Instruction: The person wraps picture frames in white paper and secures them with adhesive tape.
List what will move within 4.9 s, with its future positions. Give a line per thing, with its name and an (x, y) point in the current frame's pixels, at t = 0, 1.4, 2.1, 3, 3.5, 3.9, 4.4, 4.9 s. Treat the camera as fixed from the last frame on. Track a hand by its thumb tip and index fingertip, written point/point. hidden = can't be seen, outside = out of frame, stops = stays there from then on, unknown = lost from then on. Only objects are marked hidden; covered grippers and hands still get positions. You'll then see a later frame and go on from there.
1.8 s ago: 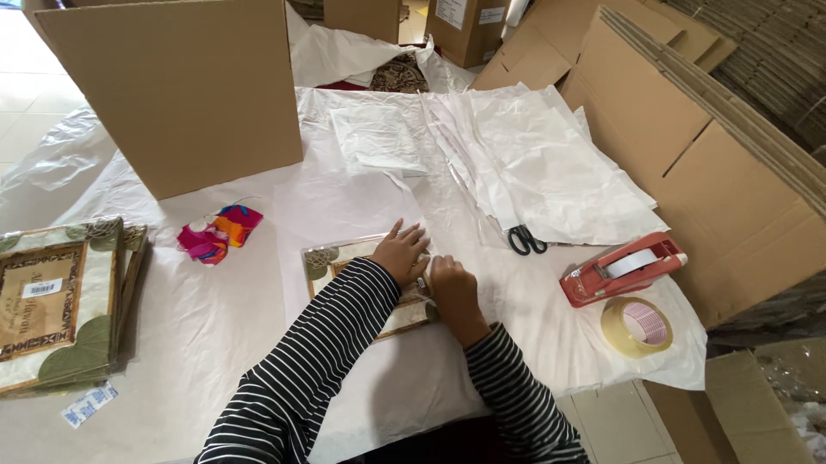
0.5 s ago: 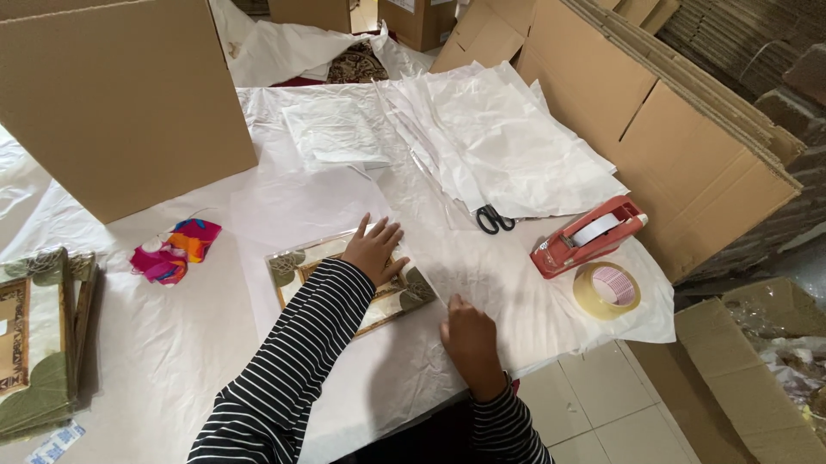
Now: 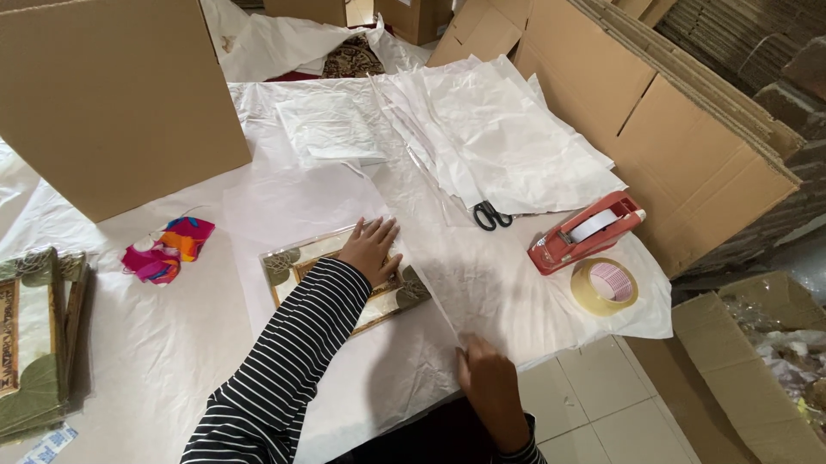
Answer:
left hand: (402, 257)/(399, 224) (401, 271)/(388, 234) (263, 281)/(239, 269) (264, 280)/(234, 273) (265, 266)/(237, 254) (265, 265)/(250, 258) (270, 264)/(232, 229) (257, 214)/(241, 204)
right hand: (460, 353)/(462, 344) (379, 233)/(372, 213) (374, 240)/(369, 215) stops

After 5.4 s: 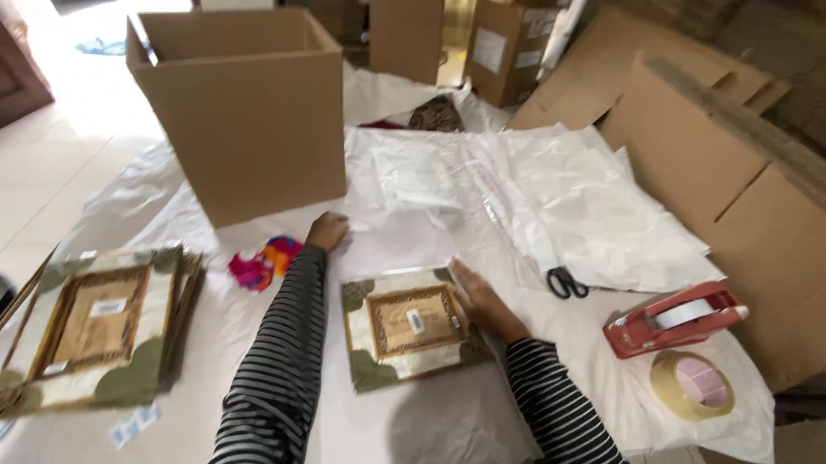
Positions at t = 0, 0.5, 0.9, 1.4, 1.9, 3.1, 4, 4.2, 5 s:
left hand: (348, 227)/(350, 218) (333, 206)/(314, 174) (339, 285)/(323, 285) (343, 304)/(349, 279) (355, 315)/(341, 314) (367, 447)/(364, 409) (346, 374)/(337, 336) (348, 368)/(351, 329) (388, 371)/(373, 334)
right hand: (450, 287)/(447, 263) (449, 288)/(447, 263) (452, 284)/(450, 260) (449, 281)/(449, 258) (448, 280)/(446, 258) (449, 282)/(448, 258) (449, 282)/(447, 260) (449, 282)/(446, 259) (429, 288)/(427, 251)

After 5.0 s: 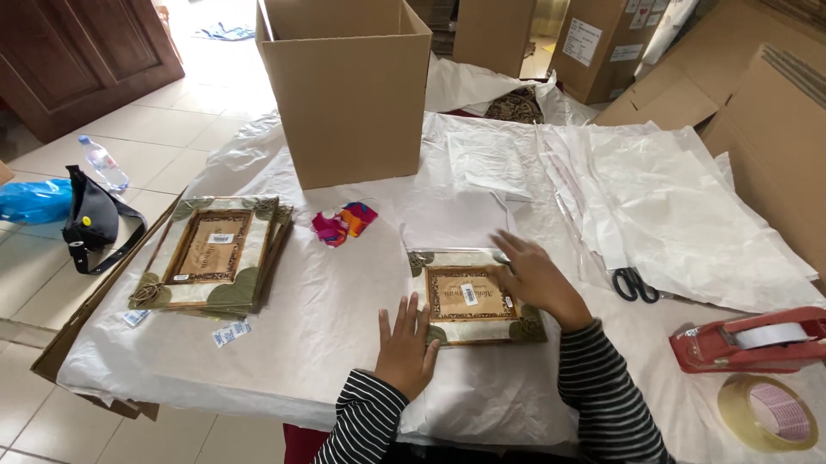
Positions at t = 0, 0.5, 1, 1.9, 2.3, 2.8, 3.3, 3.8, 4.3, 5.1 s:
left hand: (438, 340)/(428, 304) (445, 346)/(429, 306) (451, 346)/(435, 304) (446, 355)/(430, 311) (451, 360)/(434, 313) (451, 355)/(436, 311) (450, 354)/(436, 309) (449, 354)/(435, 309) (444, 345)/(428, 304) (421, 342)/(421, 313)
right hand: (488, 267)/(490, 233) (412, 226)/(411, 224) (408, 186)/(417, 196) (399, 250)/(408, 231) (530, 281)/(551, 270) (537, 292)/(532, 285) (523, 285)/(521, 265) (524, 287)/(524, 272) (496, 304)/(517, 265) (544, 310)/(528, 305)

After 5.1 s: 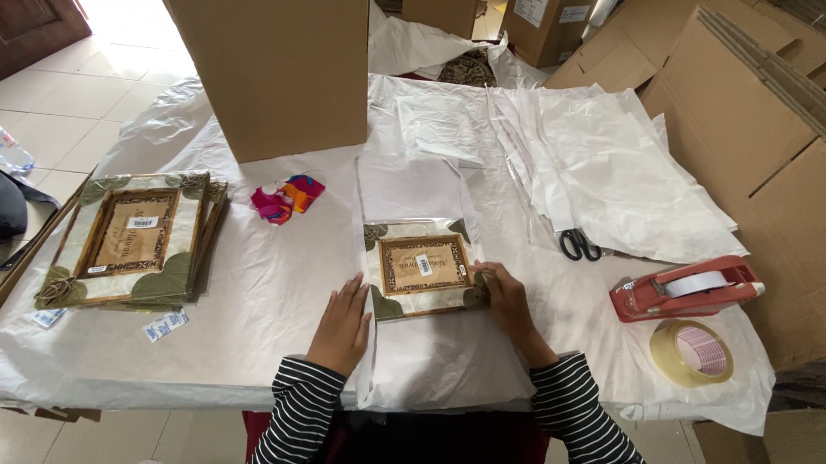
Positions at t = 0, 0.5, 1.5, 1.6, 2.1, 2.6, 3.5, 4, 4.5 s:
green and cream picture frame: (423, 266) (423, 266) (423, 266) (423, 266) (472, 295) (500, 295) (502, 295) (499, 293) (449, 284)
white wrapping paper sheet: (413, 202) (412, 203) (454, 214) (459, 214) (502, 225) (524, 227) (522, 227) (515, 223) (459, 215)
left hand: (369, 313)/(369, 284) (374, 314)/(365, 288) (349, 329)/(368, 305) (355, 327)/(371, 303) (398, 338)/(421, 308) (409, 335)/(448, 302) (404, 338)/(454, 315) (403, 336)/(447, 316) (383, 351)/(396, 310)
right hand: (489, 272)/(474, 269) (491, 284)/(489, 269) (531, 327)/(514, 310) (530, 332)/(518, 311) (549, 363)/(553, 330) (564, 373)/(573, 359) (567, 367)/(578, 363) (568, 375)/(564, 349) (507, 353)/(510, 330)

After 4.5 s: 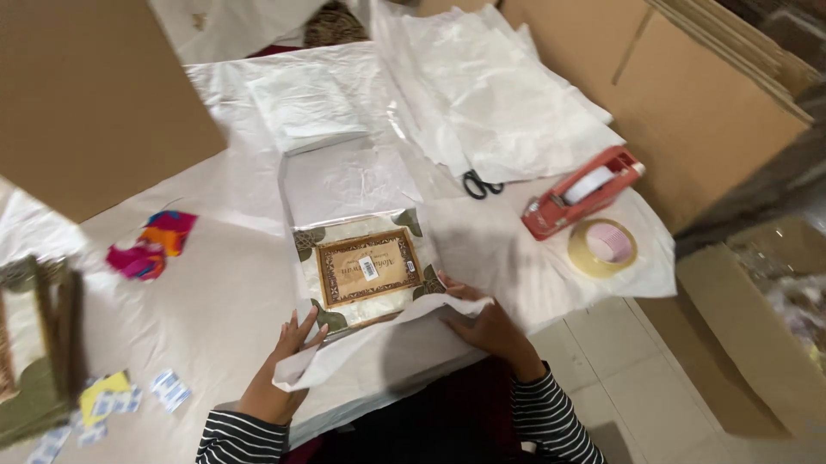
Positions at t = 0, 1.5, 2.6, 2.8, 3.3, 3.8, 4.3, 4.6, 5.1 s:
green and cream picture frame: (368, 268) (348, 286) (348, 286) (348, 286) (348, 286) (342, 286) (334, 298) (333, 300) (312, 300)
white wrapping paper sheet: (348, 197) (318, 217) (321, 213) (319, 215) (321, 214) (322, 212) (323, 215) (324, 214) (319, 219)
left hand: (322, 364)/(321, 317) (282, 399)/(301, 380) (273, 408)/(303, 379) (275, 409)/(303, 379) (273, 414)/(303, 380) (273, 409)/(303, 378) (274, 411)/(303, 380) (276, 407)/(303, 381) (301, 390)/(306, 378)
right hand: (441, 316)/(437, 293) (442, 332)/(429, 332) (451, 343)/(435, 350) (446, 339)/(432, 349) (449, 346)/(429, 353) (410, 320)/(391, 316) (407, 308)/(392, 295) (409, 323)/(380, 318) (415, 302)/(411, 269)

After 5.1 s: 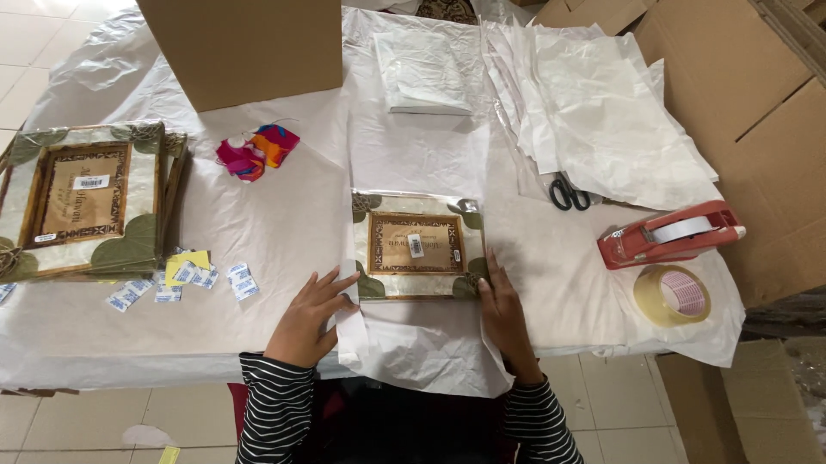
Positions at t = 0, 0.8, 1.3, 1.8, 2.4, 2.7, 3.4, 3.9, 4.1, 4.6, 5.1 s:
white wrapping paper sheet: (417, 173) (409, 170) (412, 172) (414, 171) (415, 172) (415, 175) (414, 250) (414, 240) stops
left hand: (349, 323)/(356, 313) (327, 329)/(353, 315) (323, 331)/(353, 315) (322, 330)/(355, 314) (322, 330)/(355, 315) (344, 316)/(357, 308) (348, 254)/(345, 267) (340, 231)/(346, 242) (341, 233)/(338, 230) (344, 228)/(344, 224) (341, 219)/(347, 224)
right hand: (479, 280)/(483, 248) (492, 297)/(480, 279) (483, 310)/(480, 305) (495, 310)/(485, 312) (489, 330)/(484, 310) (493, 315)/(490, 315) (486, 280)/(488, 276) (479, 255)/(478, 252) stops

